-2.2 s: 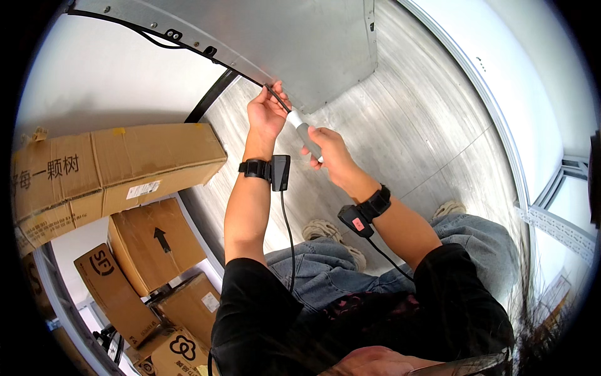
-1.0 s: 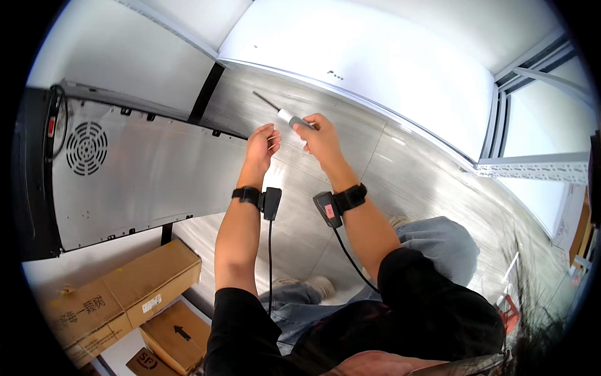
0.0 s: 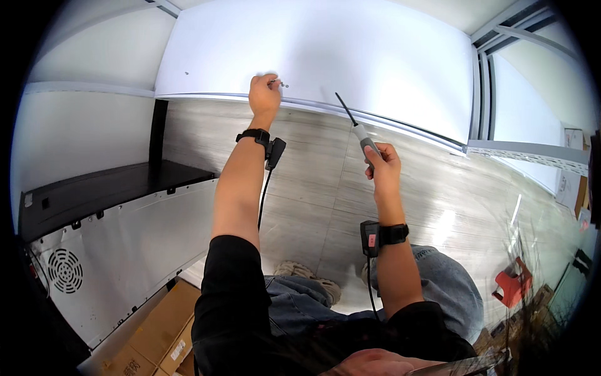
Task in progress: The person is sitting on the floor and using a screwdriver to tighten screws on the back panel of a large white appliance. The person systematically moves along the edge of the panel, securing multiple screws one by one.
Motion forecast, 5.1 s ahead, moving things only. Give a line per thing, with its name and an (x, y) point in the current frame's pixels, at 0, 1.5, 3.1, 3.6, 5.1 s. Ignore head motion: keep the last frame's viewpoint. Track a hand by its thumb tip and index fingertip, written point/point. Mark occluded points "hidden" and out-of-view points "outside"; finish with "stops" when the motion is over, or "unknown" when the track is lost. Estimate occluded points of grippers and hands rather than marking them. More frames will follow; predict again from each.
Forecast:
gray and white screwdriver: (360, 132) (238, 190) (223, 195) stops
left hand: (277, 81)/(274, 77) (199, 177)/(200, 175) (194, 179)/(198, 177) stops
right hand: (368, 147)/(371, 148) (255, 196)/(255, 187) (238, 205)/(241, 194) (237, 205)/(239, 194) (239, 193)/(248, 183)

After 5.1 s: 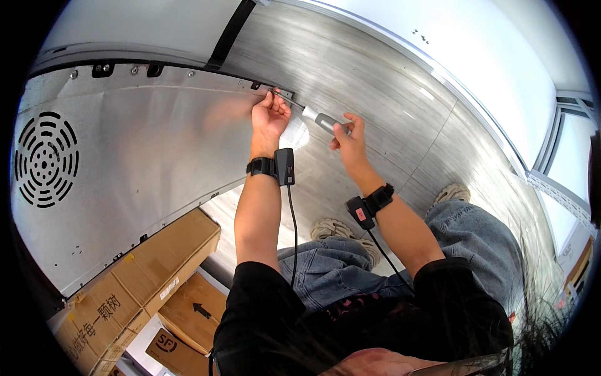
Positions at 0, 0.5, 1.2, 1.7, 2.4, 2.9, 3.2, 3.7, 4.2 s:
right hand: (335, 122)/(342, 116) (335, 120)/(341, 114) (333, 125)/(339, 118) (335, 120)/(341, 115) (336, 119)/(338, 121) (332, 122)/(336, 127) (332, 120)/(332, 129) (330, 122)/(331, 134) (343, 124)/(341, 134)

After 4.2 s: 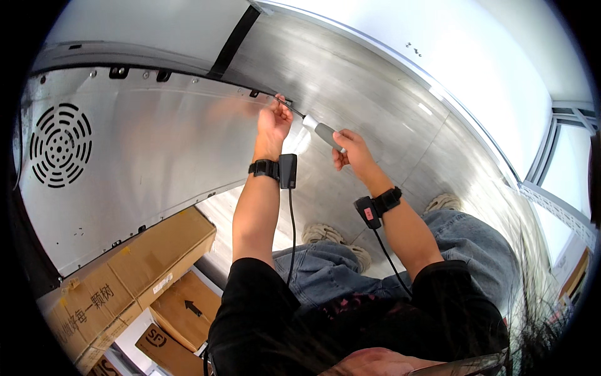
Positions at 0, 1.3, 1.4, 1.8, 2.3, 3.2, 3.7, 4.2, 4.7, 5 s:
gray and white screwdriver: (311, 123) (427, 111) (409, 108) (341, 116) (333, 131) (317, 126) stops
small metal screw: hidden hidden (380, 64) (291, 90) (292, 112) (290, 105) stops
left hand: (275, 100)/(280, 94) (389, 55)/(389, 57) (371, 60)/(374, 62) (289, 91)/(294, 90) (288, 112)/(293, 111) (286, 104)/(292, 105) stops
right hand: (337, 132)/(335, 142) (437, 132)/(433, 123) (421, 125)/(419, 118) (360, 125)/(358, 119) (352, 139)/(351, 129) (329, 141)/(334, 132) (327, 139)/(331, 133) (333, 133)/(338, 130) (335, 130)/(342, 128) (336, 128)/(339, 129)

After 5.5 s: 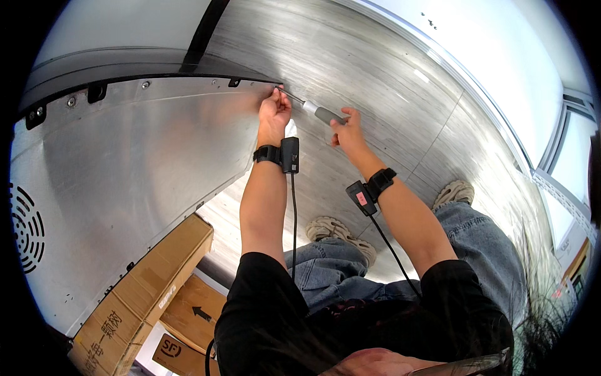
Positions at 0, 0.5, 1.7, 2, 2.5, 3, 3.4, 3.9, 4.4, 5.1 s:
gray and white screwdriver: (311, 107) (312, 108) (309, 107) (311, 109) (388, 96) (449, 108) (445, 106) (340, 114) (299, 159) (280, 186)
small metal screw: hidden hidden hidden hidden hidden (408, 14) (402, 13) (282, 86) (248, 152) (240, 186)
left hand: (275, 89)/(279, 86) (275, 89)/(279, 86) (274, 88)/(279, 85) (273, 89)/(278, 86) (351, 52)/(349, 49) (408, 17)/(408, 11) (403, 16)/(401, 15) (276, 86)/(273, 79) (244, 156)/(240, 151) (238, 190)/(235, 181)
right hand: (335, 112)/(340, 113) (334, 114)/(336, 117) (335, 111)/(335, 131) (338, 115)/(339, 134) (399, 113)/(396, 112) (453, 127)/(450, 122) (450, 127)/(448, 122) (360, 129)/(361, 120) (319, 164)/(318, 154) (300, 190)/(300, 176)

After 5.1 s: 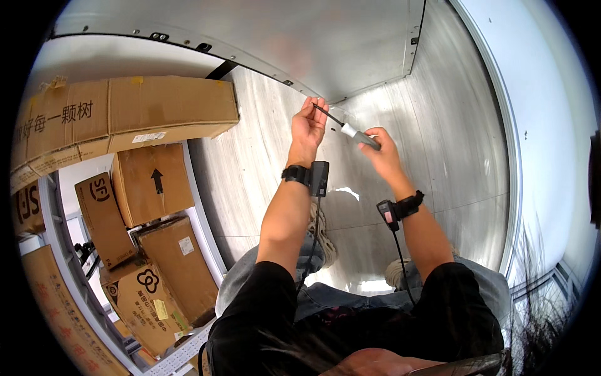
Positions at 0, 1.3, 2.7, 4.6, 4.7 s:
gray and white screwdriver: (348, 130) (323, 128) (321, 126) (325, 128) (327, 128)
small metal screw: (313, 103) (308, 87) (309, 86) (316, 87) (316, 87)
left hand: (310, 105)/(311, 97) (307, 87)/(313, 85) (306, 87)/(314, 83) (311, 90)/(321, 87) (313, 91)/(323, 87)
right hand: (361, 145)/(368, 137) (325, 149)/(335, 146) (329, 141)/(330, 146) (337, 144)/(331, 151) (338, 144)/(333, 152)

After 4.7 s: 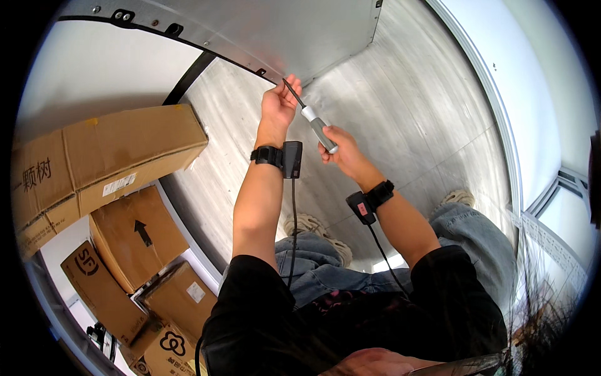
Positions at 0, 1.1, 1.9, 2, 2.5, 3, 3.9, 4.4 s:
gray and white screwdriver: (309, 114) (496, 101) (467, 83) (449, 79) (377, 91) (349, 111) (322, 126) (312, 116)
small metal screw: hidden hidden (452, 39) (426, 35) (326, 63) (303, 92) (296, 95) (290, 89)
left hand: (280, 83)/(289, 77) (472, 66)/(470, 59) (447, 37)/(450, 39) (420, 32)/(426, 36) (321, 64)/(328, 63) (298, 91)/(303, 90) (292, 95)/(297, 95) (286, 88)/(291, 87)
right hand: (326, 126)/(322, 137) (495, 114)/(493, 115) (470, 99)/(471, 97) (455, 97)/(456, 94) (393, 106)/(394, 99) (366, 124)/(369, 116) (329, 145)/(336, 134) (322, 132)/(321, 128)

